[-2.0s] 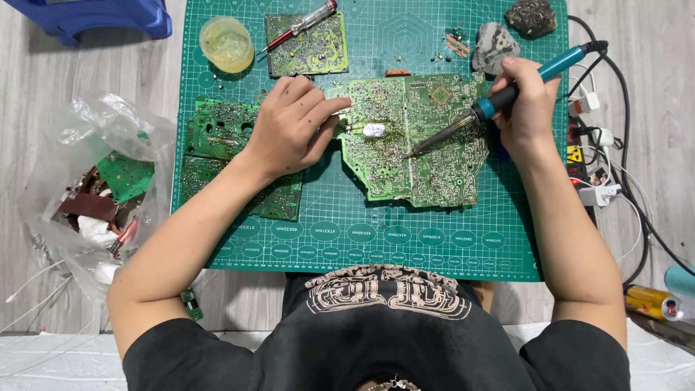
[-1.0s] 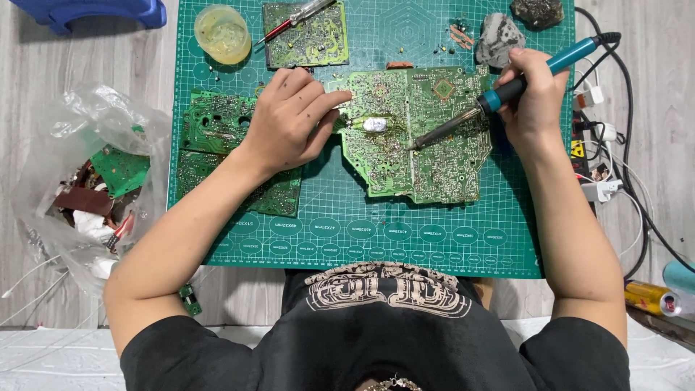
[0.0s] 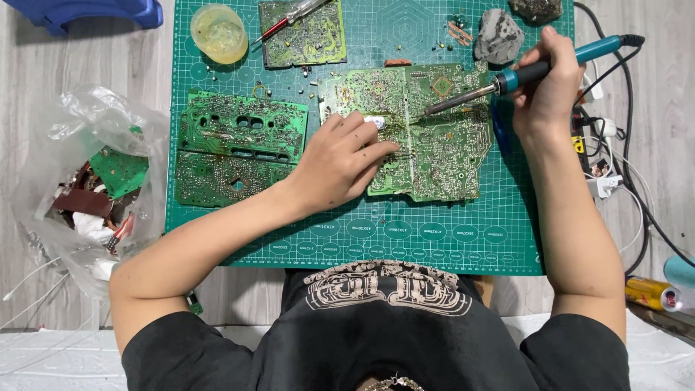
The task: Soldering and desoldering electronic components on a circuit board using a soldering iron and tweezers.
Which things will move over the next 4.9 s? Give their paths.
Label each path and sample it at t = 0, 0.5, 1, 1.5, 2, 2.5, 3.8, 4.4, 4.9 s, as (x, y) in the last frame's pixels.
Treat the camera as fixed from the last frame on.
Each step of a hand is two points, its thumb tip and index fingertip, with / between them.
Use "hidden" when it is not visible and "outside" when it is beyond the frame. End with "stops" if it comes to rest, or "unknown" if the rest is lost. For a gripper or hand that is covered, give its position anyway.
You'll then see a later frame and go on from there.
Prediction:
teal and black soldering iron: (519, 77) (519, 78) (516, 85) (512, 86) (498, 91) stops
curved metal tweezers: hidden hidden (275, 45) (281, 48) (299, 60) stops
left hand: (380, 156)/(393, 145) (370, 140)/(382, 135) (268, 50)/(274, 42) (275, 50)/(280, 40) (293, 64)/(299, 52) (295, 65)/(302, 55) stops
right hand: (549, 31)/(530, 58) (549, 31)/(530, 59) (540, 33)/(526, 64) (531, 37)/(518, 67) (510, 48)/(505, 73) (505, 52)/(499, 80) (505, 53)/(500, 80) (508, 51)/(505, 80) (511, 51)/(506, 81)

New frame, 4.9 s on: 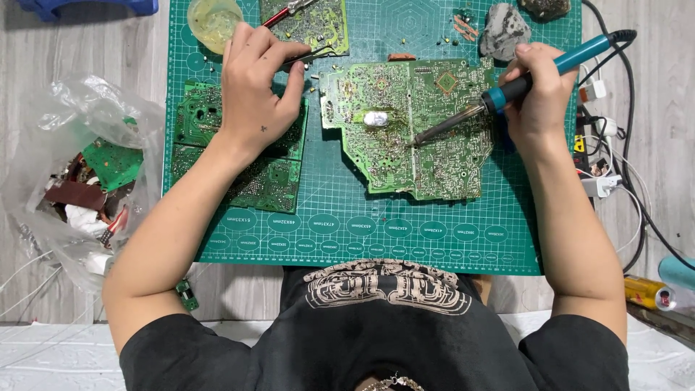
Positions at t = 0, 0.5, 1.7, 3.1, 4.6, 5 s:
curved metal tweezers: (305, 54) (306, 56) (305, 57) (337, 86) (369, 152) (370, 144)
left hand: (299, 60)/(306, 49) (299, 60)/(306, 50) (300, 61)/(307, 50) (322, 89)/(341, 81) (383, 160)/(384, 150) (385, 154)/(383, 142)

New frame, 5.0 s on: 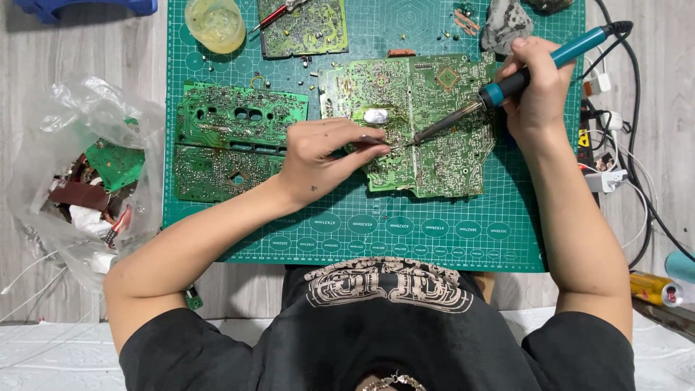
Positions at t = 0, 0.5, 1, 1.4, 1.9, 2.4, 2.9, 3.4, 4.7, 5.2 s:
teal and black soldering iron: (504, 89) (505, 88) (505, 88) (504, 88) (507, 87) (510, 86) (512, 83) (510, 76) (503, 88) (505, 89)
left hand: (385, 152)/(382, 140) (390, 152)/(390, 140) (394, 152)/(394, 143) (394, 149)/(397, 142) (393, 147)/(395, 142) (392, 146)/(394, 141) (393, 148)/(390, 141) (390, 145)/(385, 138) (396, 154)/(391, 145) (395, 154)/(391, 146)
right hand: (516, 43)/(509, 73) (518, 42)/(511, 73) (518, 43)/(511, 74) (517, 42)/(510, 73) (519, 42)/(512, 72) (523, 40)/(516, 70) (527, 36)/(522, 61) (526, 30)/(526, 54) (512, 42)/(518, 68) (513, 44)/(518, 72)

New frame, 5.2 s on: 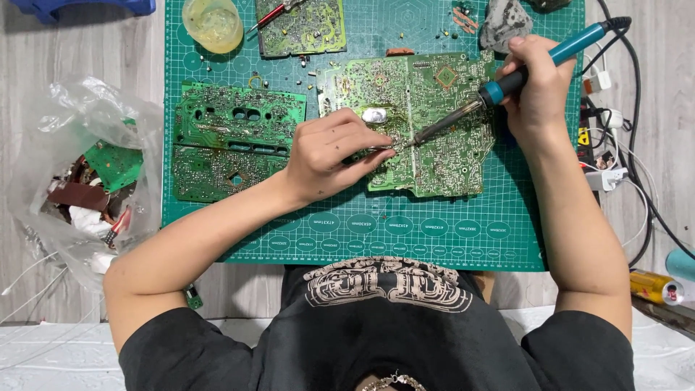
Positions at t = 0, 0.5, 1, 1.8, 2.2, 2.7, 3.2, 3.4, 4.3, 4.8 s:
teal and black soldering iron: (504, 87) (503, 87) (503, 86) (505, 86) (507, 85) (508, 82) (495, 84) (490, 86) stops
curved metal tweezers: (371, 150) (373, 146) (374, 141) (372, 150) (373, 146) (367, 142) (345, 125) (346, 125) (350, 131) (338, 131)
left hand: (393, 154)/(389, 145) (393, 151)/(392, 141) (392, 149)/(392, 138) (392, 151)/(396, 142) (393, 149)/(393, 142) (388, 145)/(388, 137) (363, 124)/(361, 120) (362, 124)/(360, 120) (364, 131)/(365, 126) (357, 122)/(352, 120)
right hand: (511, 42)/(517, 70) (512, 41)/(517, 66) (511, 41)/(520, 64) (515, 38)/(517, 66) (515, 39)/(518, 62) (521, 35)/(519, 54) (517, 43)/(505, 67) (511, 46)/(503, 70) stops

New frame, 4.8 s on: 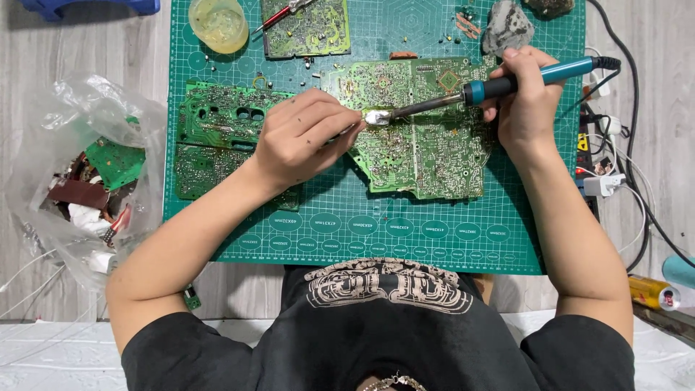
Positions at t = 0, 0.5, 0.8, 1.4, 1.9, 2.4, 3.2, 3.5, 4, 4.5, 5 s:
teal and black soldering iron: (489, 89) (489, 89) (485, 90) (498, 87) (503, 87) (501, 87) (499, 87) (499, 87) (489, 84) stops
curved metal tweezers: (343, 133) (341, 130) (341, 128) (339, 121) (338, 119) (342, 116) (346, 120) (345, 119) stops
left hand: (362, 123)/(357, 121) (362, 121)/(357, 116) (361, 119)/(356, 117) (360, 116)/(353, 111) (358, 118)/(351, 108) (363, 118)/(354, 114) (368, 119)/(357, 115) (365, 118)/(354, 114) (362, 112)/(349, 108) stops
right hand: (506, 53)/(508, 80) (509, 52)/(508, 77) (504, 53)/(507, 81) (517, 45)/(513, 71) (520, 46)/(515, 67) (518, 46)/(516, 65) (518, 45)/(513, 69) (518, 44)/(515, 66) (505, 49)/(504, 73) stops

